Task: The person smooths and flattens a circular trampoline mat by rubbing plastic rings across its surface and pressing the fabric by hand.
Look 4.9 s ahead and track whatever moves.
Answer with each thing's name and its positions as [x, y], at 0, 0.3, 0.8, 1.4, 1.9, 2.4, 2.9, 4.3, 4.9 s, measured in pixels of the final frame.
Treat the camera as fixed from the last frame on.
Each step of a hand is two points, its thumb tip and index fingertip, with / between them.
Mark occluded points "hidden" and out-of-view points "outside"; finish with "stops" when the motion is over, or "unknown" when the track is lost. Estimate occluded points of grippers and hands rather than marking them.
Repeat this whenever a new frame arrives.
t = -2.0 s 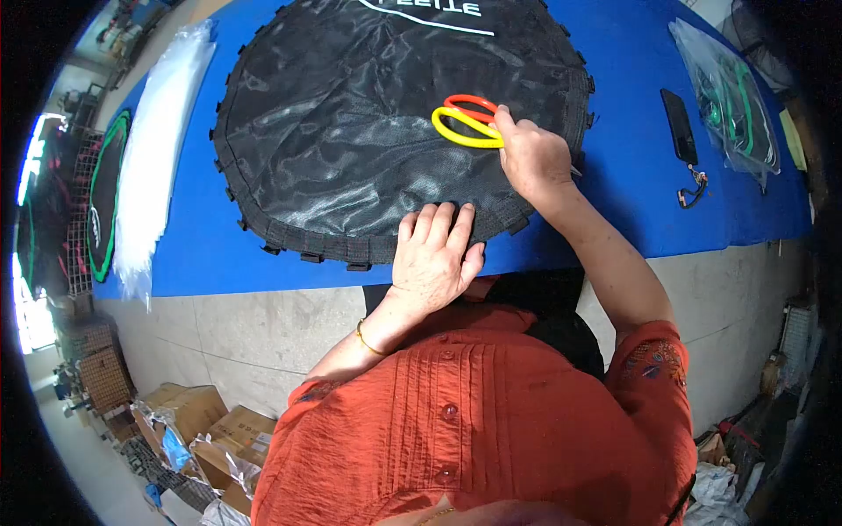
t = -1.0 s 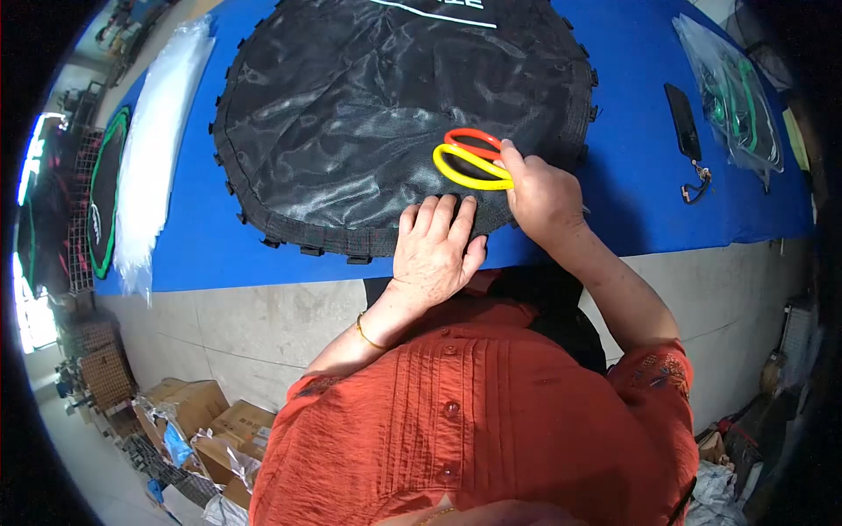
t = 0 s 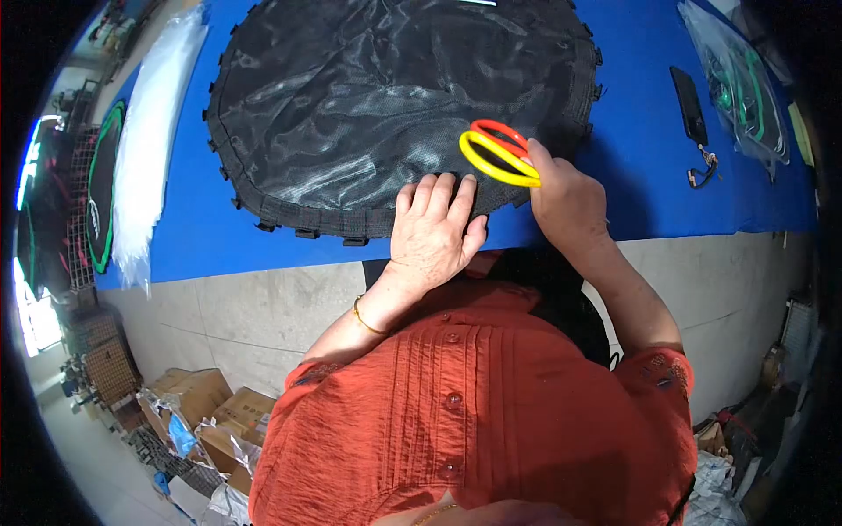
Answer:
scissors with red and yellow loop handles: [512, 159] [492, 157] [478, 158] [495, 177] [470, 164] [485, 134] [428, 154] [411, 177] [374, 171]
left hand: [483, 221]/[470, 180] [482, 222]/[469, 181] [480, 221]/[470, 179] [480, 222]/[469, 190] [480, 223]/[467, 185] [479, 222]/[466, 183] [472, 223]/[460, 188] [397, 215]/[356, 168] [401, 216]/[363, 169]
right hand: [527, 173]/[527, 149] [513, 169]/[511, 145] [506, 167]/[498, 136] [516, 188]/[512, 166] [495, 172]/[492, 153] [504, 153]/[506, 139] [457, 169]/[453, 152] [437, 189]/[430, 170] [402, 178]/[398, 162]

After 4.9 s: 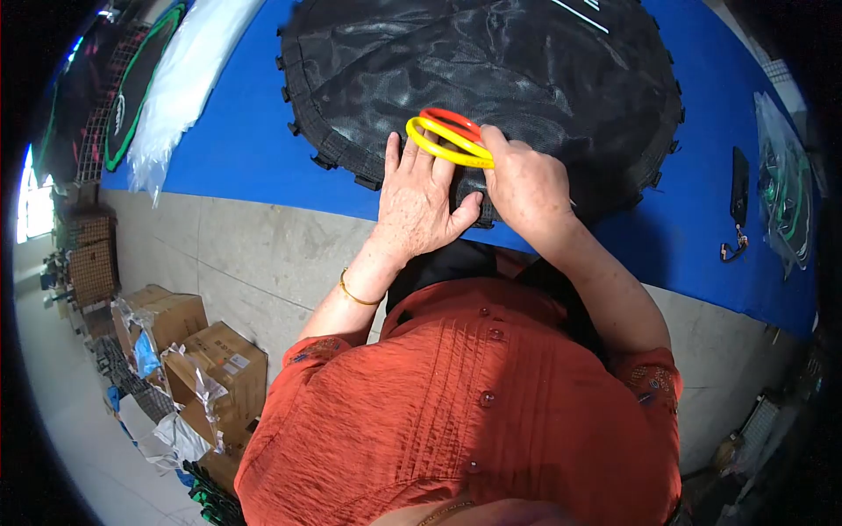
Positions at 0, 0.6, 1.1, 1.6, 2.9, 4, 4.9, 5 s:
scissors with red and yellow loop handles: [463, 143] [524, 106] [540, 104] [538, 106] [538, 102] [497, 87] [472, 88] [474, 81]
left hand: [475, 198]/[453, 138] [493, 189]/[456, 131] stops
right hand: [489, 160]/[491, 144] [542, 127]/[548, 116] [557, 127]/[563, 117] [558, 128]/[561, 109] [560, 127]/[560, 104] [525, 104]/[526, 81] [503, 105]/[503, 77] [502, 101]/[503, 76]

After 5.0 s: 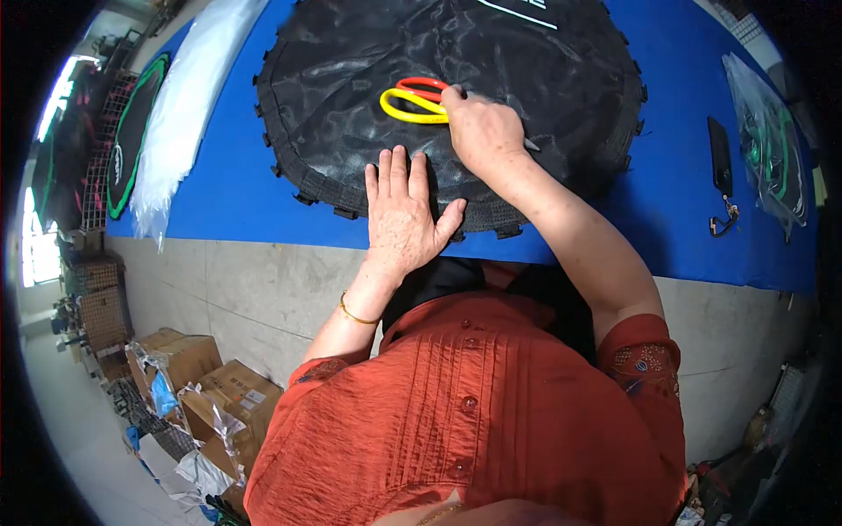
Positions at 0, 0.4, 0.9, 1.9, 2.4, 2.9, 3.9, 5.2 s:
scissors with red and yellow loop handles: [429, 105] [441, 114] [464, 160] [517, 157] [531, 170] [536, 138] [491, 113] [493, 162]
right hand: [458, 119]/[456, 95] [472, 123]/[470, 99] [495, 171]/[491, 141] [539, 175]/[537, 149] [552, 184]/[552, 156] [557, 161]/[556, 133] [519, 128]/[516, 106] [521, 174]/[517, 148]

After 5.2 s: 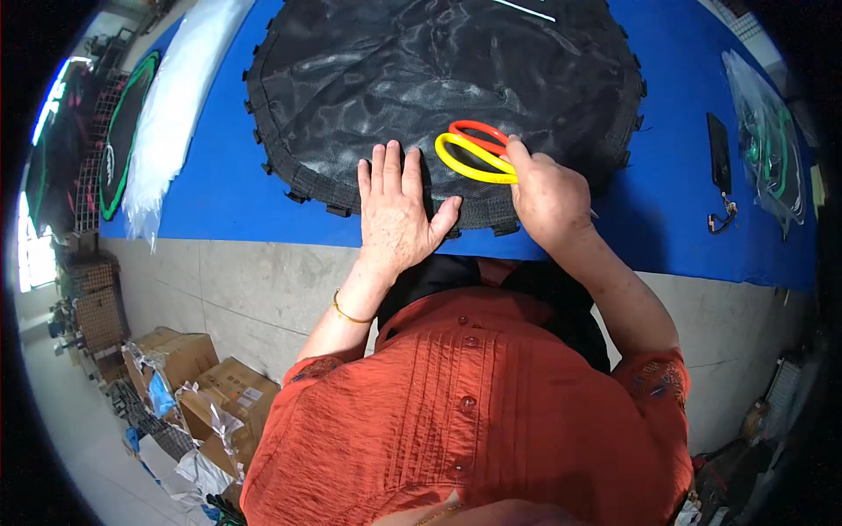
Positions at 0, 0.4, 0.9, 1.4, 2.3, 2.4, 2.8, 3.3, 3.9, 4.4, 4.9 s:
scissors with red and yellow loop handles: [489, 158] [510, 170] [562, 138] [565, 133] [548, 185] [568, 169] [534, 169] [515, 164] [478, 155] [493, 134] [524, 90]
right hand: [518, 170]/[514, 143] [536, 181]/[533, 154] [573, 162]/[578, 144] [589, 148]/[590, 141] [574, 202]/[571, 182] [584, 193]/[584, 176] [556, 185]/[557, 164] [540, 176]/[541, 154] [511, 169]/[507, 142] [520, 152]/[517, 128] [545, 111]/[545, 99]

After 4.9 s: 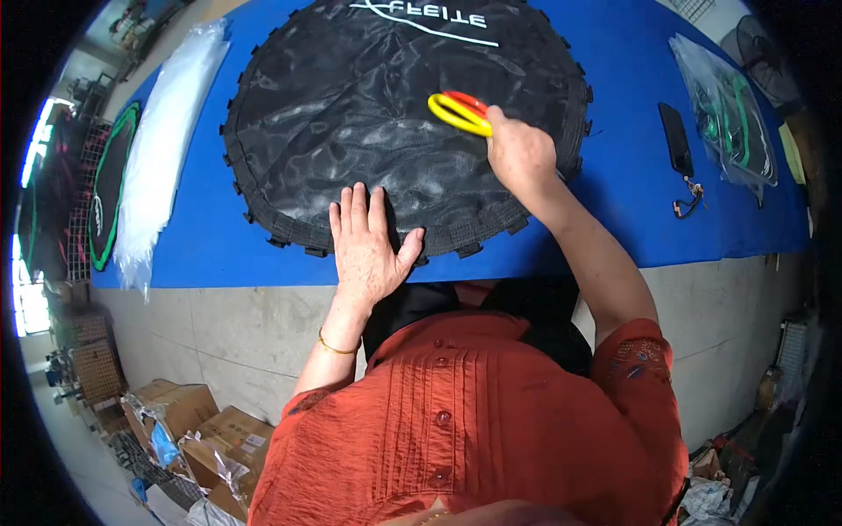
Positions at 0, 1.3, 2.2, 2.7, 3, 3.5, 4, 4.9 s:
scissors with red and yellow loop handles: [471, 118] [588, 72] [550, 198] [557, 190] [553, 188] [541, 192] [534, 180] [550, 186]
round black trampoline mat: [404, 109] [394, 104] [399, 126] stops
left hand: [416, 231]/[375, 188] [315, 248]/[277, 233] [291, 183]/[283, 158] [504, 263]/[500, 221] [504, 262]/[499, 218] [504, 261]/[500, 218] [517, 253]/[510, 207] [524, 237]/[524, 200]
right hand: [492, 135]/[491, 123] [580, 77]/[581, 87] [551, 207]/[553, 205] [560, 200]/[560, 192] [554, 197]/[554, 190] [542, 199]/[543, 193] [538, 188]/[543, 189] [552, 197]/[562, 188]

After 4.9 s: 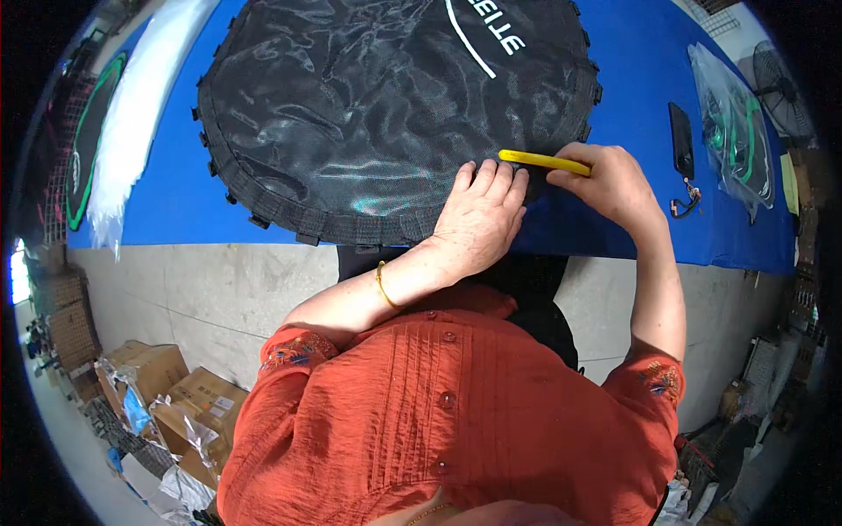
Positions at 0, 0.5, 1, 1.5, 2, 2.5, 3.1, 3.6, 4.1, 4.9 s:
scissors with red and yellow loop handles: [554, 163] [551, 148] [544, 161] [534, 135] [568, 113] [561, 145] [549, 118] [553, 115] [554, 126] [553, 140]
right hand: [555, 175]/[566, 167] [551, 159]/[565, 150] [546, 167]/[560, 159] [537, 143]/[551, 138] [564, 125]/[577, 123] [563, 153]/[573, 149] [550, 128]/[565, 127] [548, 124]/[563, 122] [554, 133]/[557, 116] [555, 142]/[554, 114]

